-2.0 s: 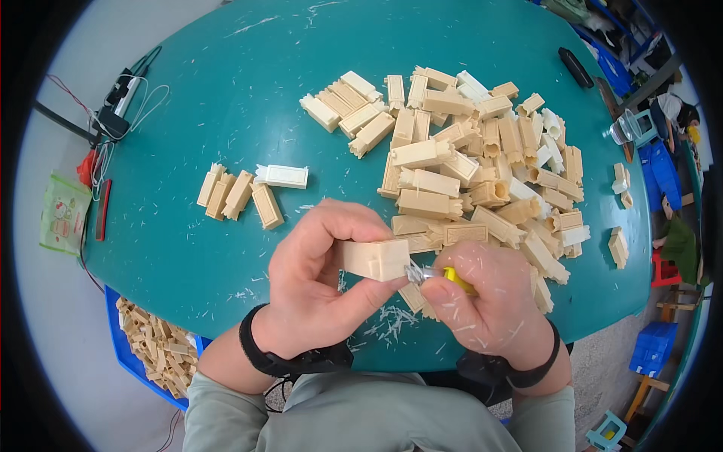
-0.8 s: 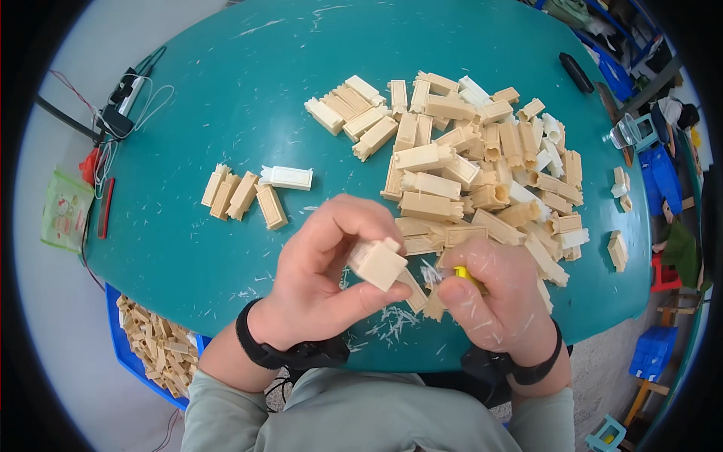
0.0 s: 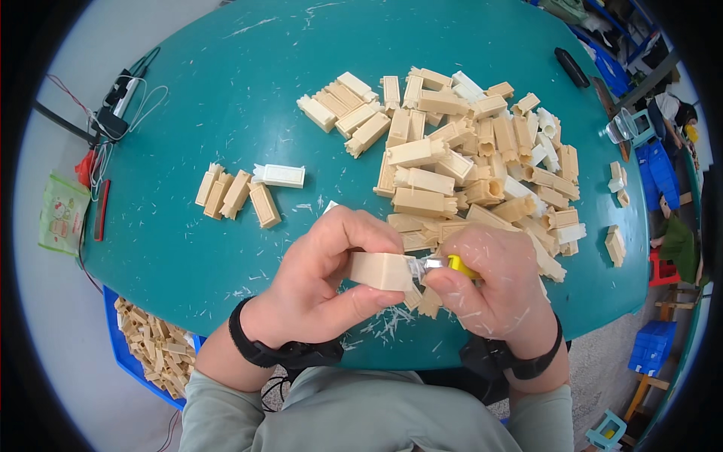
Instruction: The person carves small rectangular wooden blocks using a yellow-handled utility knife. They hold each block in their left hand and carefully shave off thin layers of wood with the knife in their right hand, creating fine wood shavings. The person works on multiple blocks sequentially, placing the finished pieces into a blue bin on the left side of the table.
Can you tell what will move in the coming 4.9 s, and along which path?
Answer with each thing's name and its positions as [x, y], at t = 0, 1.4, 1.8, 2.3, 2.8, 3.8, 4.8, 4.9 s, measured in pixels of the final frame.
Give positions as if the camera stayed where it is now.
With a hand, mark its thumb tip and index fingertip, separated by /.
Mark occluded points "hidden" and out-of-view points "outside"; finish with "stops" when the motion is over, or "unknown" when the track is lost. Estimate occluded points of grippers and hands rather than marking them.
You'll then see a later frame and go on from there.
yellow-handled utility knife: [454, 263] [448, 230] [459, 258] [473, 262] [442, 270] [443, 263] [452, 234] [452, 233]
beige rectangular block: [381, 271] [380, 263] [386, 230] [408, 271] [411, 215] [405, 214] hidden hidden
white rectangular block: [332, 208] [332, 208] [332, 208] [332, 208] [332, 208] [332, 208] [361, 222] [361, 216]
left hand: [402, 315]/[390, 262] [384, 266]/[380, 235] [371, 228]/[356, 193] [402, 291]/[402, 219] [381, 262]/[376, 247] [383, 269]/[379, 262] [339, 237]/[358, 211] [347, 237]/[360, 208]
right hand: [424, 271]/[455, 261] [442, 240]/[457, 249] [417, 270]/[437, 253] [426, 274]/[442, 252] [413, 286]/[437, 280] [406, 283]/[439, 274] [441, 248]/[451, 250] [441, 249]/[451, 250]

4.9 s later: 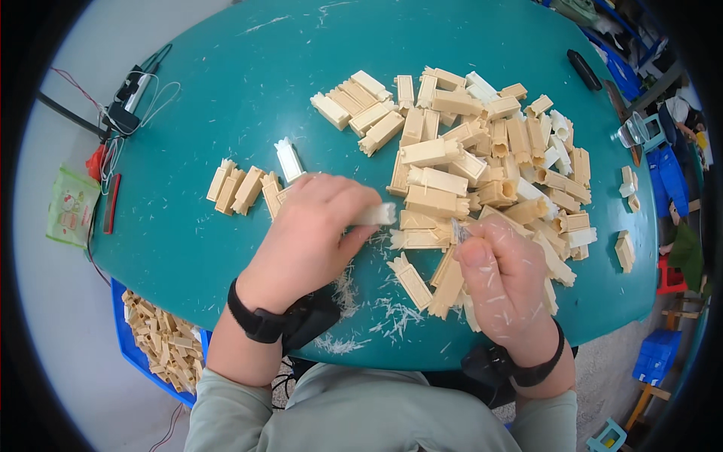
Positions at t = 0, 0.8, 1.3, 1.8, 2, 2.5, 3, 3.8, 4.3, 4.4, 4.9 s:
yellow-handled utility knife: [465, 234] [468, 268] [452, 276] [447, 278] [447, 278] [454, 270] [507, 259] [450, 275] [452, 272] [455, 270] [469, 252]
white rectangular block: [374, 215] [414, 245] [420, 219] [420, 216] [419, 217] [418, 221] [429, 234] [376, 255] [382, 262] [386, 262] [403, 255]
left hand: [359, 236]/[373, 207] [400, 264]/[391, 212] [399, 263]/[390, 251] [396, 265]/[389, 259] [394, 265]/[389, 262] [387, 265]/[380, 262] [409, 261]/[402, 214] [400, 275]/[371, 230] [402, 282]/[384, 238] [408, 293]/[396, 254] [412, 287]/[417, 221]
right hand: [454, 249]/[463, 251] [417, 286]/[442, 249] [424, 293]/[441, 276] [416, 295]/[440, 280] [414, 296]/[441, 282] [419, 286]/[449, 267] [450, 257]/[465, 219] [421, 290]/[439, 275] [420, 285]/[449, 281] [426, 276]/[454, 275] [445, 264]/[457, 260]

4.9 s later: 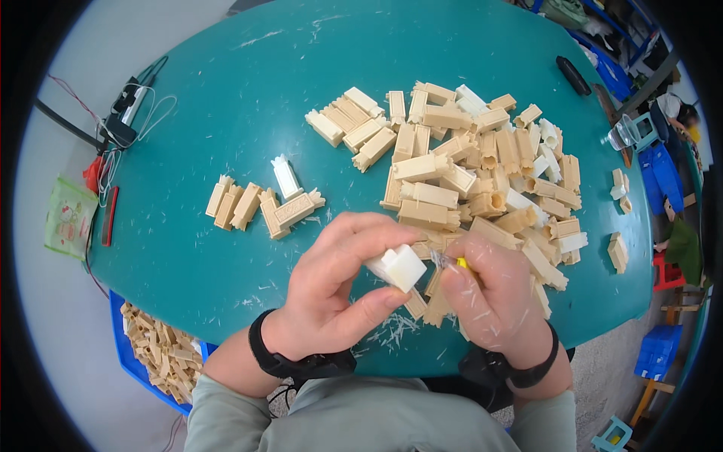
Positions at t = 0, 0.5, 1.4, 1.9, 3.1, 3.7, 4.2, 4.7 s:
yellow-handled utility knife: [460, 262] [455, 272] [455, 274] [451, 261] [471, 214] [472, 241] [473, 265] [462, 272]
white rectangular block: [396, 267] [390, 303] [388, 277] [381, 259] hidden [314, 227] stops
beige rectangular block: [415, 303] [415, 303] [415, 303] [415, 303] [415, 303] [402, 302] [418, 273] [389, 262]
left hand: [406, 297]/[410, 235] [417, 329]/[406, 267] [405, 313]/[393, 265] [396, 285]/[390, 238] [334, 224]/[341, 208] [386, 299]/[408, 280] [405, 286]/[412, 221] [403, 282]/[373, 246]
right hand: [437, 275]/[449, 270] [417, 290]/[439, 270] [425, 280]/[453, 273] [436, 273]/[451, 276] [471, 221]/[482, 247] [479, 227]/[477, 242] [431, 287]/[452, 257] [421, 292]/[439, 262]

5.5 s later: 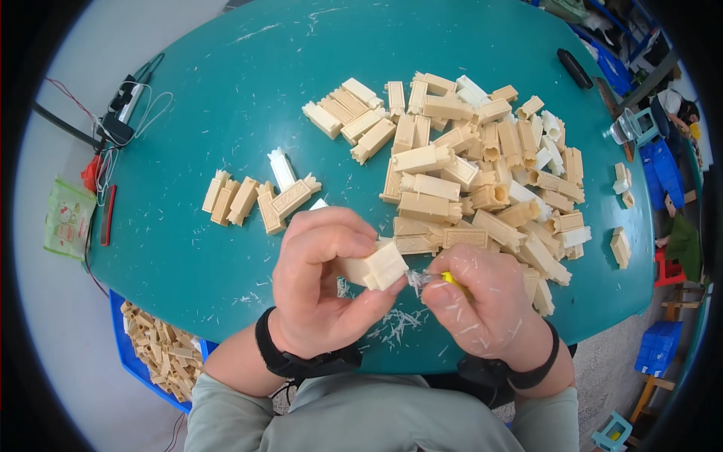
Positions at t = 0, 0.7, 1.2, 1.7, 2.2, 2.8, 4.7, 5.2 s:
yellow-handled utility knife: [446, 278] [446, 276] [447, 275] [461, 236] [457, 280] [464, 253] [455, 281] [461, 242]
beige rectangular block: [374, 267] [377, 262] [386, 269] [433, 322] [385, 282] [390, 298] [383, 278] [392, 280]
left hand: [394, 281]/[366, 242] [397, 282]/[361, 244] [395, 287]/[367, 251] [425, 339]/[418, 311] [395, 308]/[380, 261] [407, 327]/[393, 284] [395, 304]/[383, 245] [402, 309]/[406, 252]
right hand: [416, 295]/[440, 285] [412, 294]/[444, 284] [414, 292]/[447, 280] [436, 254]/[463, 252] [423, 300]/[456, 286] [431, 271]/[462, 268] [422, 303]/[451, 288] [452, 252]/[466, 260]

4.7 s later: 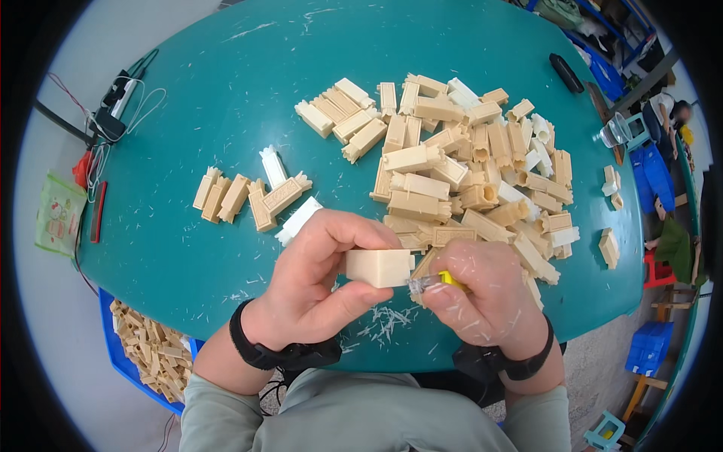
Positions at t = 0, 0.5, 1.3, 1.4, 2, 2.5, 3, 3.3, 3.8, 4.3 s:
yellow-handled utility knife: [445, 278] [450, 239] [452, 249] [442, 224] [457, 258] [467, 255] [446, 267] [446, 268] [457, 228] [459, 266]
beige rectangular block: [378, 267] [387, 267] [387, 272] [382, 287] [390, 267] [382, 255] [377, 271] [378, 272] [414, 319] [395, 242]
left hand: [386, 299]/[374, 241] [393, 304]/[397, 249] [389, 280]/[386, 268] [387, 288]/[374, 274] [407, 292]/[398, 244] [394, 283]/[382, 233] [392, 286]/[372, 252] [390, 290]/[374, 257] [413, 323]/[409, 296] [371, 240]/[360, 195]
right hand: [412, 299]/[440, 285] [442, 249]/[456, 258] [426, 252]/[452, 262] [434, 239]/[455, 251] [420, 269]/[435, 261] [432, 267]/[442, 259] [414, 282]/[439, 276] [413, 284]/[441, 276] [438, 239]/[457, 245] [419, 275]/[435, 255]

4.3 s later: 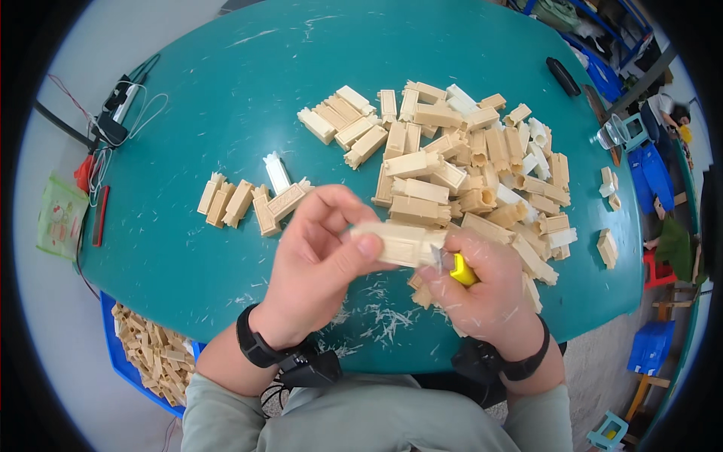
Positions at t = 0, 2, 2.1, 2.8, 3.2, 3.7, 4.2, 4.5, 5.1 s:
yellow-handled utility knife: [459, 267] [440, 272] [440, 271] [448, 241] [451, 258] [456, 249] [455, 223] hidden hidden
beige rectangular block: [289, 200] [289, 200] [289, 200] [289, 200] [289, 200] [289, 200] [289, 200] [274, 194] [290, 200]
beige rectangular block: [398, 244] [421, 218] [421, 218] [364, 231] [373, 288] [359, 232] hidden hidden hidden
left hand: [375, 242]/[363, 200] [392, 271]/[388, 246] [392, 271]/[389, 247] [347, 209]/[349, 200] [363, 251]/[369, 235] [366, 229]/[353, 202] [314, 213]/[291, 159] [290, 215]/[280, 171] [297, 208]/[281, 175]
right hand: [421, 277]/[436, 257] [405, 286]/[432, 275] [406, 286]/[433, 275] [435, 255]/[447, 257] [425, 269]/[440, 268] [437, 258]/[448, 262] [446, 236]/[448, 243] [450, 229]/[450, 237] [454, 220]/[453, 237]

